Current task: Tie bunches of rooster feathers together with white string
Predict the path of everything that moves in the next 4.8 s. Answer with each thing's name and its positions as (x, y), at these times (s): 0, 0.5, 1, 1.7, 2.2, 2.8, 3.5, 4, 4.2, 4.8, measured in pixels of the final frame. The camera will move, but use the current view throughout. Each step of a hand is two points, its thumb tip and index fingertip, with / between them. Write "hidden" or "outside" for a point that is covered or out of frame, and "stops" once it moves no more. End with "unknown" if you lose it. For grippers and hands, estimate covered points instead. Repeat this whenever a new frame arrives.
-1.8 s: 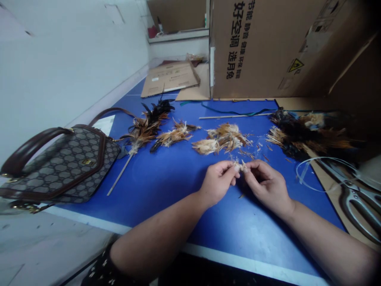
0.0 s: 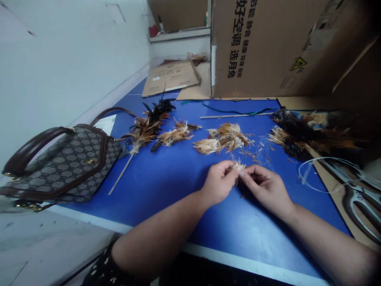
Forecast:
bunch of golden feathers with black tips: (289, 142) (289, 142) (289, 142) (289, 142) (289, 142) (289, 142) (288, 139) (289, 142) (288, 139) (275, 147)
bundle of dark brown and black feathers: (290, 122) (290, 122) (290, 122) (290, 122) (290, 122) (290, 122) (290, 122) (284, 119) stops
left hand: (244, 167)/(239, 174) (245, 169)/(239, 175) (242, 169)/(239, 176) (243, 167)/(241, 176) (247, 172)/(243, 182) (245, 169)/(240, 182) (242, 165)/(241, 175) stops
right hand: (239, 174)/(241, 179) (238, 178)/(242, 185) (240, 177)/(242, 178) (245, 172)/(240, 167) (248, 172)/(245, 171) (246, 174)/(238, 165) (295, 140)/(291, 134) (308, 134)/(309, 127) (293, 140)/(300, 128) (278, 151)/(278, 150)

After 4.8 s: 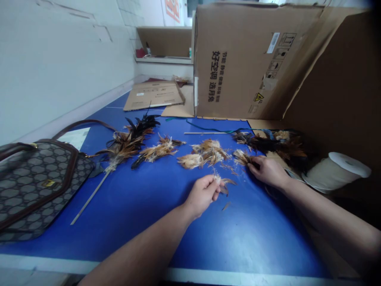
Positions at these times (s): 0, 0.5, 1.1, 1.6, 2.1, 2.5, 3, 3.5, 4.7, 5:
small bunch of tan and white feathers: (220, 182) (221, 183) (221, 182) (220, 182) (221, 182) (221, 182) (222, 183) (223, 188) (233, 191) (242, 185)
bundle of dark brown and black feathers: (249, 140) (249, 140) (249, 140) (249, 140) (246, 139) (259, 130) (280, 136) (285, 152) stops
dark feather bundle with tan base: (282, 137) (282, 137) (282, 137) (263, 134) (286, 136) stops
left hand: (223, 178)/(222, 186) (224, 178)/(223, 186) (224, 178)/(222, 187) (222, 178)/(222, 188) (224, 178)/(223, 188) (225, 179)/(223, 187) (224, 179)/(223, 188) (229, 186)/(224, 198) (238, 192)/(229, 196) (248, 185)/(237, 192)
right hand: (250, 163)/(250, 162) (258, 146)/(254, 144) (252, 148)/(255, 149) (253, 129)/(258, 134) (248, 143)/(249, 138) (264, 136)/(264, 129) (274, 140)/(274, 137) (228, 190)/(220, 181) (240, 189)/(232, 185) (248, 183)/(240, 180)

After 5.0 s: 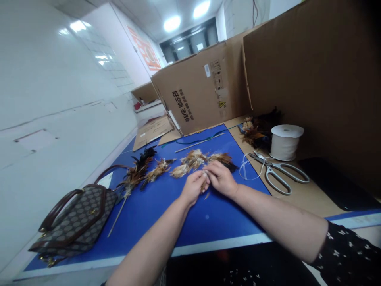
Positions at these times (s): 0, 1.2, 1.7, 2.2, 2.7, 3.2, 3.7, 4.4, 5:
small bunch of tan and white feathers: (206, 174) (202, 181) (205, 172) (201, 171) (201, 171) (200, 171) (201, 170) (186, 167) (195, 171)
left hand: (208, 172)/(207, 181) (204, 175)/(204, 180) (207, 172)/(209, 178) (202, 168)/(205, 172) (203, 169)/(206, 173) (203, 169)/(204, 175) (201, 168)/(204, 172) (184, 161)/(188, 165) (193, 163)/(198, 168)
right hand: (208, 171)/(202, 171) (205, 172)/(203, 174) (207, 170)/(207, 173) (207, 171)/(198, 167) (207, 171)/(198, 167) (207, 173)/(198, 167) (207, 173)/(199, 163) (208, 175)/(205, 174) (210, 167)/(211, 169)

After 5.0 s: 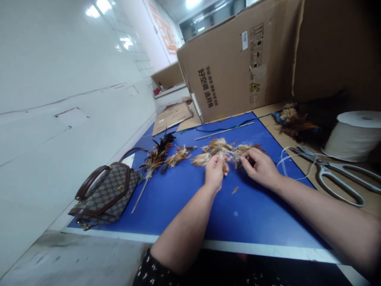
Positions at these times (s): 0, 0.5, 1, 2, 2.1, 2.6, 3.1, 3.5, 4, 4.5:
small bunch of tan and white feathers: (223, 162) (228, 165) (229, 167) (230, 167) (228, 166) (224, 160) (232, 164) (234, 164) (233, 163) (232, 162)
left hand: (223, 153)/(226, 159) (230, 156)/(234, 159) (231, 157)/(231, 161) (233, 159)/(232, 163) (232, 159)/(232, 163) (223, 153)/(228, 161) (233, 158)/(234, 168) (238, 160)/(237, 168) (234, 159)/(233, 167) (233, 157)/(233, 165)
right hand: (242, 159)/(243, 161) (239, 162)/(241, 166) (236, 168)/(233, 161) (238, 158)/(237, 160) (241, 154)/(241, 157) (239, 159)/(238, 162) (237, 163)/(238, 165) (238, 163)/(236, 159) (237, 167)/(234, 159) (235, 164)/(235, 162)

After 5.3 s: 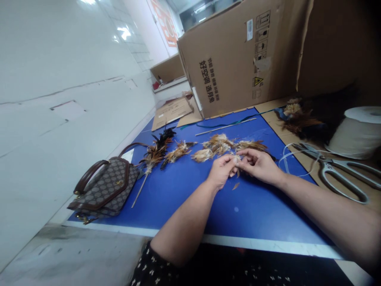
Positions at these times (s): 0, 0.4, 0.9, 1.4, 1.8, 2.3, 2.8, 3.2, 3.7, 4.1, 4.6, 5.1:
small bunch of tan and white feathers: (236, 162) (236, 167) (220, 153) (225, 155) (230, 161) (235, 160) (239, 160) (227, 155) (232, 157) (238, 162) stops
single small brown feather: (236, 186) (236, 186) (236, 186) (233, 175) (235, 159) hidden hidden hidden hidden hidden hidden hidden
left hand: (239, 158)/(238, 162) (242, 160)/(239, 166) (225, 148)/(225, 153) (229, 150)/(229, 154) (235, 153)/(234, 159) (241, 157)/(237, 162) (242, 160)/(240, 164) (232, 152)/(232, 155) (236, 155)/(236, 158) (242, 160)/(240, 166) (244, 161)/(241, 166) (242, 159)/(238, 168)
right hand: (236, 163)/(236, 156) (238, 160)/(237, 160) (236, 173)/(237, 175) (233, 174)/(234, 178) (239, 157)/(239, 159) (240, 157)/(240, 160) (240, 156)/(241, 160) (250, 183)/(247, 177) (244, 171)/(246, 173) (242, 166)/(245, 167) (243, 164)/(242, 163) (243, 165)/(232, 158)

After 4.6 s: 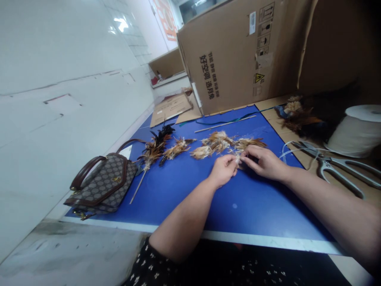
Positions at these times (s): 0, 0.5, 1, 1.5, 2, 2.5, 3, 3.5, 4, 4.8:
small bunch of tan and white feathers: (238, 160) (235, 159) (226, 153) (226, 152) (235, 155) (237, 155) (226, 150) (226, 149) (227, 152) (233, 156)
left hand: (243, 159)/(240, 163) (242, 156)/(237, 165) (232, 148)/(231, 155) (231, 148)/(230, 155) (238, 153)/(239, 155) (240, 154)/(241, 157) (229, 147)/(229, 156) (230, 147)/(229, 156) (231, 148)/(230, 156) (239, 153)/(236, 160)
right hand: (242, 161)/(241, 161) (242, 162)/(231, 155) (243, 160)/(241, 161) (245, 153)/(246, 156) (239, 151)/(243, 158) (239, 153)/(243, 163) (243, 160)/(244, 160) (243, 158)/(244, 160) (242, 161)/(244, 165) (239, 160)/(240, 162)

